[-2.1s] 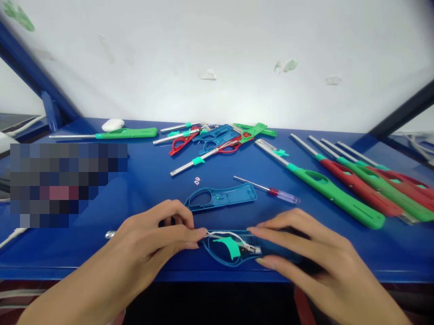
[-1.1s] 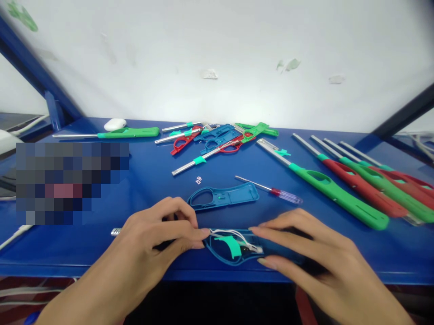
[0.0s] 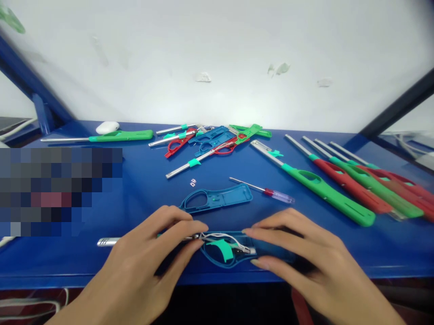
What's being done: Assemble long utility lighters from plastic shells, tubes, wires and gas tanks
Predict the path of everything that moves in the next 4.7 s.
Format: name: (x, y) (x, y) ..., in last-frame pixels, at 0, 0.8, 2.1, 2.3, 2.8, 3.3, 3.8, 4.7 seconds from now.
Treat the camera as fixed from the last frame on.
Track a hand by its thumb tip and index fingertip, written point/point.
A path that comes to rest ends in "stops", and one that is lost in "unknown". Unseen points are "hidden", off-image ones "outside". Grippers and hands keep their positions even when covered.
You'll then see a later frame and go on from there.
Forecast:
left hand: (197, 235)/(207, 237) (198, 239)/(217, 250) (194, 238)/(219, 234) (194, 248)/(218, 235) (217, 256)/(225, 240) (206, 239)/(219, 241) (205, 227)/(217, 238) (203, 233)/(221, 237)
right hand: (255, 252)/(243, 239) (254, 255)/(246, 247) (254, 251)/(243, 249) (255, 251)/(242, 249) (254, 253)/(244, 253) (253, 254)/(243, 252) (253, 253)/(243, 254) (254, 245)/(242, 250)

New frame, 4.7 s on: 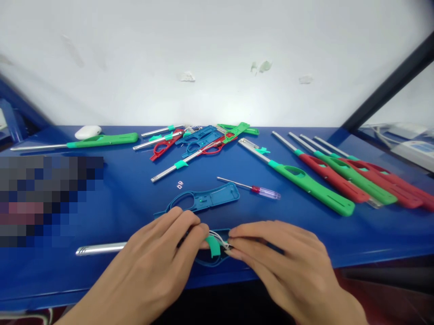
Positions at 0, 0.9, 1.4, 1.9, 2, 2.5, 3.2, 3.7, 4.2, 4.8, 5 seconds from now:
left hand: (186, 238)/(207, 240) (187, 242)/(208, 242) (187, 259)/(210, 230) (187, 240)/(207, 240) (187, 244)/(208, 239) (185, 251)/(209, 238) (198, 248)/(211, 248) (165, 265)/(211, 248) (163, 249)/(181, 249) (169, 244)/(193, 242) (165, 243)/(192, 245)
right hand: (238, 245)/(228, 251) (238, 244)/(231, 247) (235, 245)/(233, 248) (232, 249)/(233, 251) (231, 249)/(232, 252) (239, 247)/(230, 255) (230, 247)/(237, 256) (234, 263)/(216, 253) (234, 261)/(214, 254) stops

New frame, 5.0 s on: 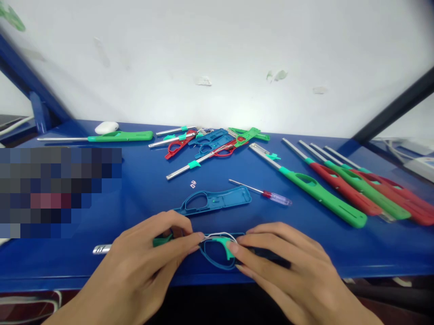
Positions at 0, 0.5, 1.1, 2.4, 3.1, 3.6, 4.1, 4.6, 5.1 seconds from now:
left hand: (183, 237)/(208, 241) (173, 239)/(205, 245) (161, 242)/(204, 250) (162, 244)/(198, 255) (202, 240)/(206, 253) (205, 243)/(208, 251) (204, 245)/(208, 252) (188, 249)/(203, 257) (183, 260)/(203, 259)
right hand: (252, 261)/(229, 252) (249, 260)/(228, 251) (250, 263)/(228, 251) (229, 236)/(235, 250) (226, 240)/(237, 253) (234, 255)/(234, 256) (225, 249)/(238, 254) (229, 232)/(227, 241) (220, 230)/(216, 243)

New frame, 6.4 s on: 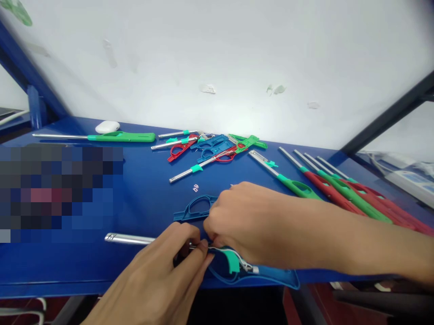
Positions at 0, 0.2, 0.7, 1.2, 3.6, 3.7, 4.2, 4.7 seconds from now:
open blue lighter shell with metal tube, wires and green trigger: (227, 259) (226, 266) (228, 263) (228, 265) (226, 252) stops
left hand: (187, 256)/(211, 263) (189, 253)/(203, 274) (193, 255)/(201, 276) (197, 255)/(206, 275) (200, 243)/(208, 255) (201, 242)/(208, 255) (201, 243)/(209, 252) (199, 241)/(208, 248)
right hand: (229, 236)/(239, 252) (236, 262)/(244, 274) (242, 232)/(259, 262) (231, 227)/(245, 252) (234, 223)/(240, 229) (234, 237)/(233, 240) (243, 252)/(228, 250) (248, 255)/(229, 250)

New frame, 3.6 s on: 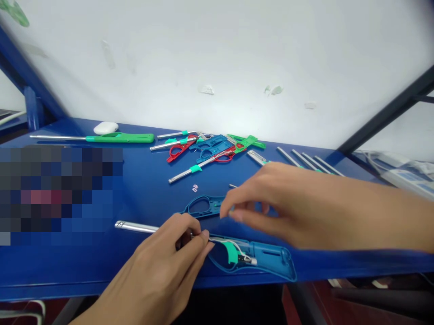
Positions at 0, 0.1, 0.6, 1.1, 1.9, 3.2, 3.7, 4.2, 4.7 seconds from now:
open blue lighter shell with metal tube, wires and green trigger: (226, 252) (226, 252) (226, 251) (225, 250) (226, 250) (223, 239) stops
clear gas tank with white valve: (257, 157) (257, 157) (257, 157) (257, 157) (257, 157) (255, 156) (258, 145) (249, 186) (240, 190)
tiny pale pink plastic clip: (195, 190) (195, 190) (195, 190) (195, 190) (195, 190) hidden hidden (229, 176) (240, 174)
left hand: (200, 243)/(208, 254) (200, 242)/(207, 255) (200, 243)/(209, 252) (199, 241)/(208, 248) (202, 243)/(210, 248) (190, 198)/(187, 187) (179, 198)/(174, 185) (228, 168)/(215, 187) (241, 168)/(232, 186)
right hand: (233, 222)/(239, 229) (233, 237)/(232, 239) (242, 251)/(227, 249) (247, 254)/(228, 249) (250, 244)/(227, 242) (251, 157)/(251, 152) (257, 150)/(258, 148) (246, 195)/(245, 201) (235, 196)/(233, 202)

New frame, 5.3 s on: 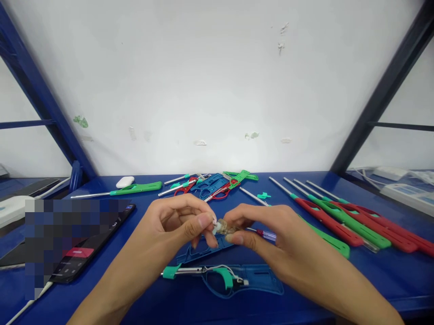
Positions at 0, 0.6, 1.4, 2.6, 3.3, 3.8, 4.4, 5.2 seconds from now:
clear gas tank with white valve: (228, 228) (236, 214) (233, 216) (231, 227) (272, 207) (249, 263) (240, 298) (261, 253)
tiny pale pink plastic clip: (215, 221) (218, 216) (217, 217) (216, 228) (258, 198) (237, 264) (228, 303) (249, 251)
left hand: (219, 212)/(213, 227) (223, 211)/(220, 227) (222, 209)/(218, 231) (224, 229)/(218, 238) (222, 225)/(232, 226) (210, 266)/(228, 266) (204, 271)/(224, 278) (221, 261)/(229, 269)
right hand: (226, 233)/(223, 245) (233, 210)/(236, 236) (227, 208)/(235, 239) (224, 216)/(225, 240) (247, 216)/(269, 234) (250, 264)/(256, 275) (238, 266)/(239, 283) (249, 263)/(251, 254)

